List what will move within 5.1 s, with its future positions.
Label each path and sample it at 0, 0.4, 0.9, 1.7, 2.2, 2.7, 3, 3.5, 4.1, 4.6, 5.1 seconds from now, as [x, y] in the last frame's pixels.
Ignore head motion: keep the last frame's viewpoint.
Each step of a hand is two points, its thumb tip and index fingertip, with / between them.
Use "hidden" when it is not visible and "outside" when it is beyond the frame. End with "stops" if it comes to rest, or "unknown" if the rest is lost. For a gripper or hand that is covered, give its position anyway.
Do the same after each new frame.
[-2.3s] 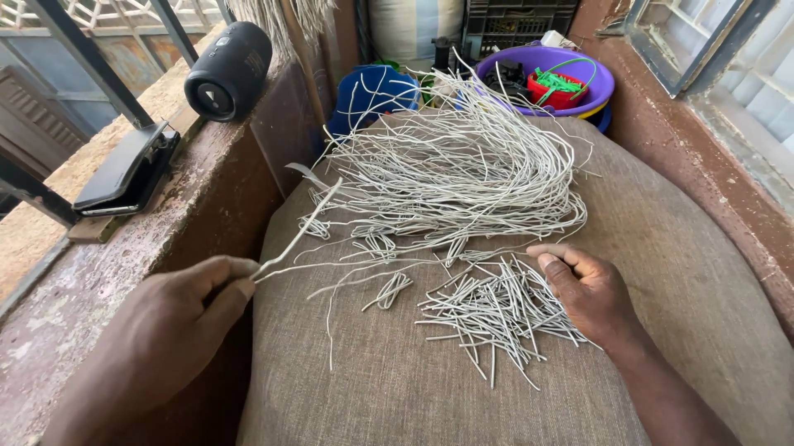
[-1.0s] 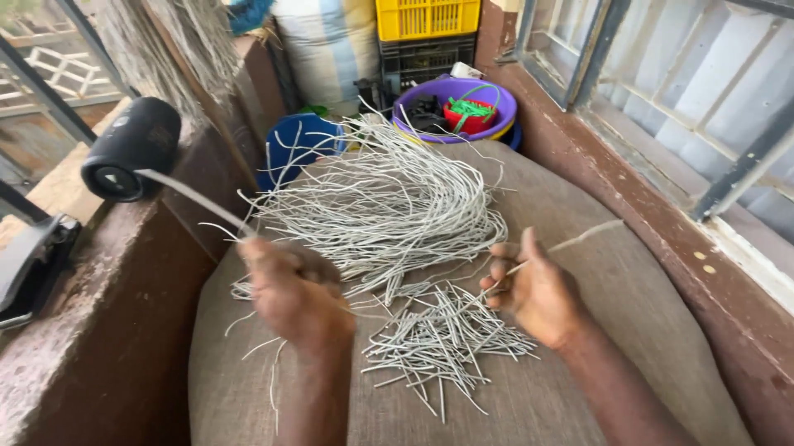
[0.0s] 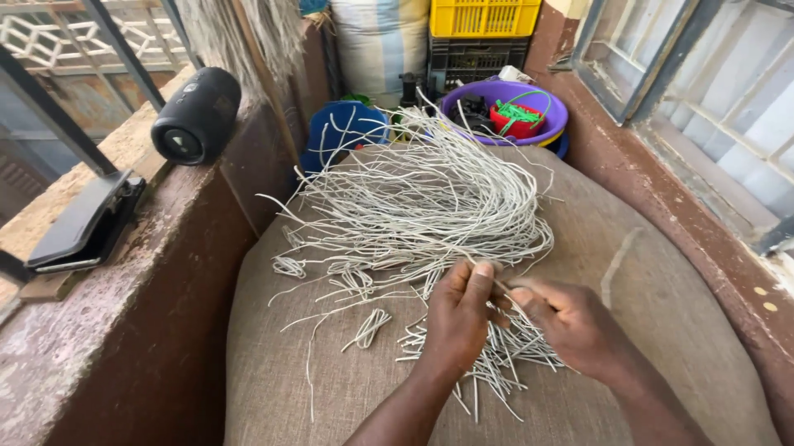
long white wire strand: [506, 287] [516, 286] [520, 294] [520, 304] [510, 317] [516, 310] [505, 294] [489, 292] [505, 337] [509, 319] [519, 263]
left hand: [488, 268]/[501, 283] [470, 264]/[468, 239] [473, 286]/[472, 285] [485, 286]/[484, 286] [464, 300]/[464, 299] [482, 297]/[479, 298] [492, 284]/[498, 287] [472, 274]/[483, 272] [459, 326]/[445, 348] [503, 334]/[509, 307] [461, 284]/[466, 276]
right hand: [514, 297]/[498, 273] [527, 300]/[522, 292] [535, 287]/[536, 295] [529, 307]/[551, 344] [516, 315]/[535, 347] [525, 311]/[549, 351] [512, 298]/[519, 332] [499, 297]/[512, 334] [512, 335]/[572, 340] [519, 319]/[538, 328] [582, 280]/[571, 268]

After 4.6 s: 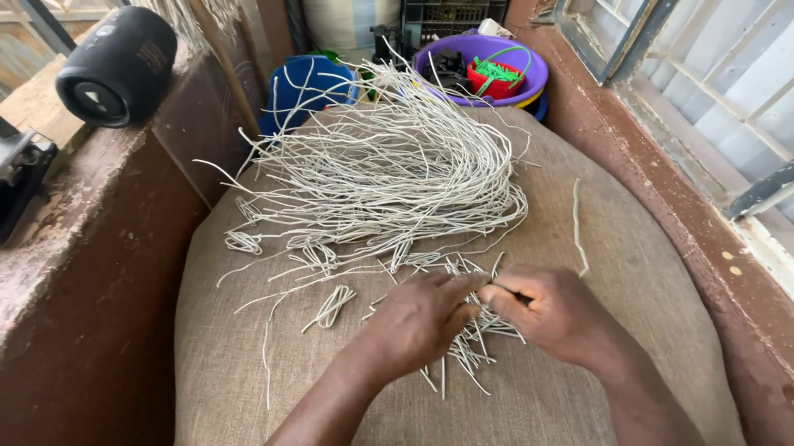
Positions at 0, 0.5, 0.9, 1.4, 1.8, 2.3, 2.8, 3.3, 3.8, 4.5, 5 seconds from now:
long white wire strand: [481, 290] [493, 231] [474, 230] [380, 230] [465, 211] [488, 230] [479, 229] [482, 265] [478, 249] [511, 273] [492, 260]
left hand: [474, 307]/[481, 278] [429, 255]/[436, 246] [412, 251]/[420, 251] [317, 248]/[333, 231] [402, 237]/[406, 227] [412, 249]/[421, 242] [409, 245]/[411, 209] [422, 261]/[437, 221] [430, 260]/[434, 249] [468, 316]/[458, 321] [453, 290]/[458, 266]
right hand: [491, 290]/[511, 298] [558, 249]/[547, 236] [533, 238]/[578, 279] [432, 240]/[470, 291] [521, 213]/[533, 239] [535, 220]/[583, 275] [522, 252]/[554, 293] [511, 275]/[548, 315] [508, 242]/[527, 283] [530, 256]/[535, 261] [512, 249]/[514, 249]

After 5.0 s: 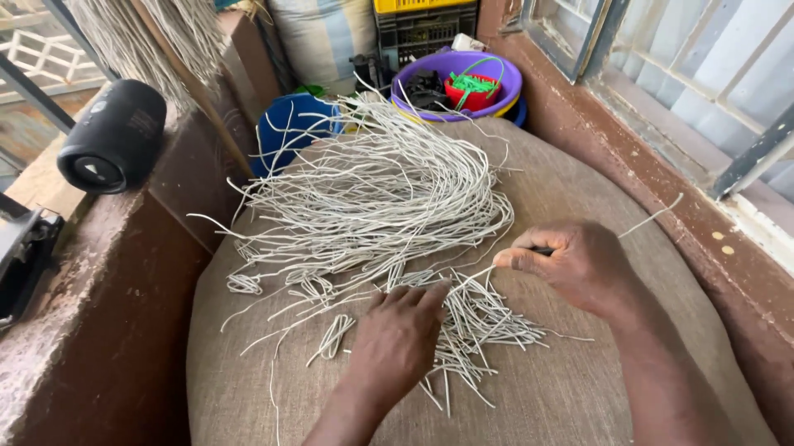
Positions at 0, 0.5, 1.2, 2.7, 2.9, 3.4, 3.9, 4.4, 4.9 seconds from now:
long white wire strand: [479, 274] [458, 260] [479, 274] [461, 275] [455, 278] [414, 284] [393, 291] [417, 292] [440, 297]
left hand: [444, 309]/[448, 283] [414, 286]/[414, 289] [437, 295]/[437, 321] [416, 288]/[417, 299] [412, 286]/[412, 294] [384, 280]/[401, 282] [367, 278]/[389, 273] [382, 274]/[400, 274] [397, 286]/[413, 288]
right hand: [497, 261]/[500, 260] [489, 252]/[509, 270] [498, 256]/[532, 270] [493, 265]/[508, 280] [485, 271]/[516, 302] [438, 300]/[453, 313] [415, 304]/[445, 334] [439, 305]/[438, 314] [467, 312]/[509, 325]

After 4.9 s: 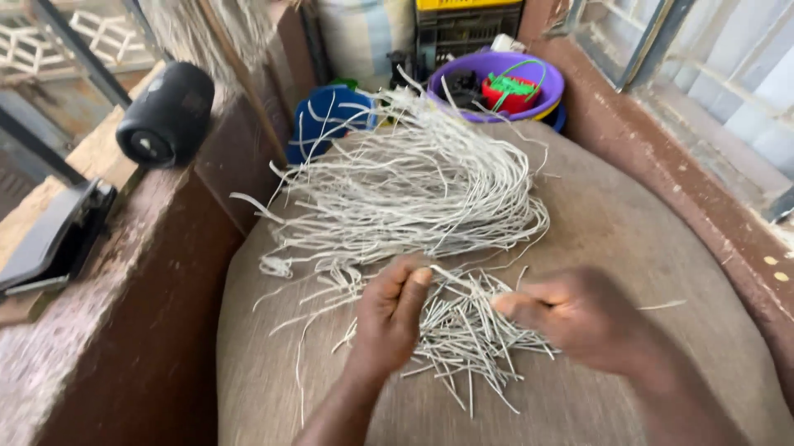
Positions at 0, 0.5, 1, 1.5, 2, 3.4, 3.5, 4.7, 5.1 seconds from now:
long white wire strand: [469, 286] [487, 280] [468, 282] [449, 276] [504, 284] [453, 266] [435, 281] [452, 270] [481, 269]
left hand: [428, 271]/[442, 275] [434, 276]/[449, 279] [417, 277]/[435, 270] [420, 274]/[439, 276] [489, 320]/[486, 315] [415, 270]/[425, 266] [401, 266]/[414, 261] [414, 269]/[428, 274] [458, 303]/[454, 296]
right hand: [495, 304]/[536, 321] [517, 295]/[587, 316] [495, 288]/[556, 313] [480, 287]/[514, 309] [513, 253]/[534, 298] [480, 275]/[499, 301] [460, 278]/[480, 311] [487, 270]/[507, 314] [513, 268]/[530, 301]

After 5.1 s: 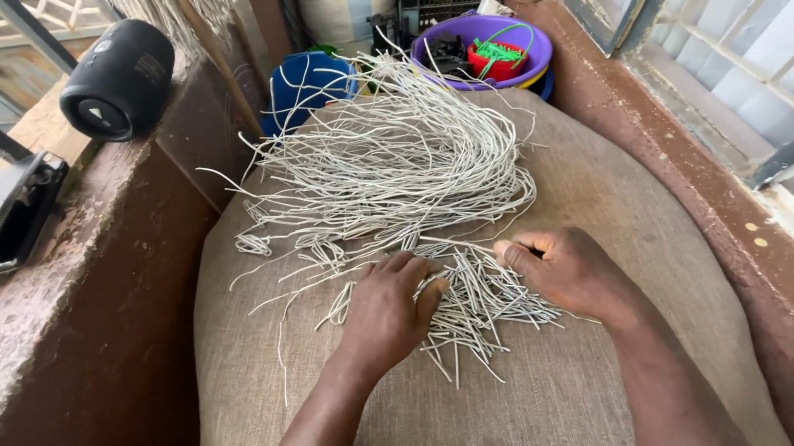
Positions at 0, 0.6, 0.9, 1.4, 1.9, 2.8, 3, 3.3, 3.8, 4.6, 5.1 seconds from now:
long white wire strand: [464, 245] [458, 272] [453, 258] [464, 269] [454, 259] [471, 294] [459, 260] [448, 257] [450, 257] [470, 265] [467, 274]
left hand: [441, 281]/[437, 274] [444, 275]/[437, 286] [433, 264]/[436, 264] [429, 264]/[441, 280] [425, 257]/[444, 261] [433, 288]/[432, 316] [439, 274]/[453, 261] [420, 260]/[431, 255] [416, 258]/[429, 259] [446, 278]/[442, 263] [449, 287]/[451, 290]
right hand: [497, 244]/[514, 277] [472, 268]/[522, 287] [472, 258]/[511, 290] [476, 263]/[537, 285] [472, 267]/[499, 288] [481, 282]/[509, 299] [474, 263]/[483, 290] [478, 257]/[464, 279] [491, 267]/[467, 269] [500, 267]/[482, 263] [474, 270]/[456, 276]

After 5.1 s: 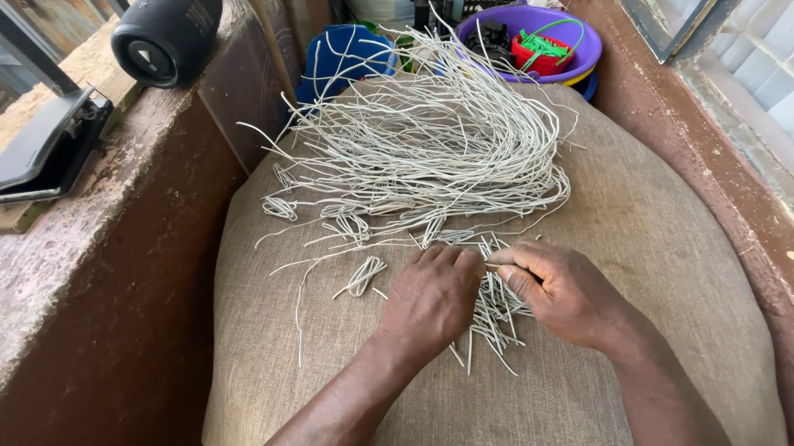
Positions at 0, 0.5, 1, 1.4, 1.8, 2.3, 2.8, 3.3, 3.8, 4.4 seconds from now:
long white wire strand: [493, 264] [492, 260] [476, 250] [481, 249] [493, 280] [486, 279] [483, 268] [484, 268] [489, 273] [486, 263]
left hand: [473, 274]/[473, 278] [476, 267]/[475, 275] [466, 256]/[470, 265] [469, 257]/[474, 271] [477, 278]/[468, 305] [473, 275]/[466, 296] [476, 271]/[471, 278] [480, 272]/[471, 277] [485, 274]/[462, 302] [480, 271]/[455, 291]
right hand: [500, 260]/[481, 264] [507, 242]/[488, 264] [488, 258]/[489, 302] [495, 255]/[496, 293] [496, 282]/[523, 313] [490, 274]/[518, 305] [491, 273]/[493, 285] [491, 273]/[492, 280] [495, 280]/[493, 291] [500, 264]/[494, 259]

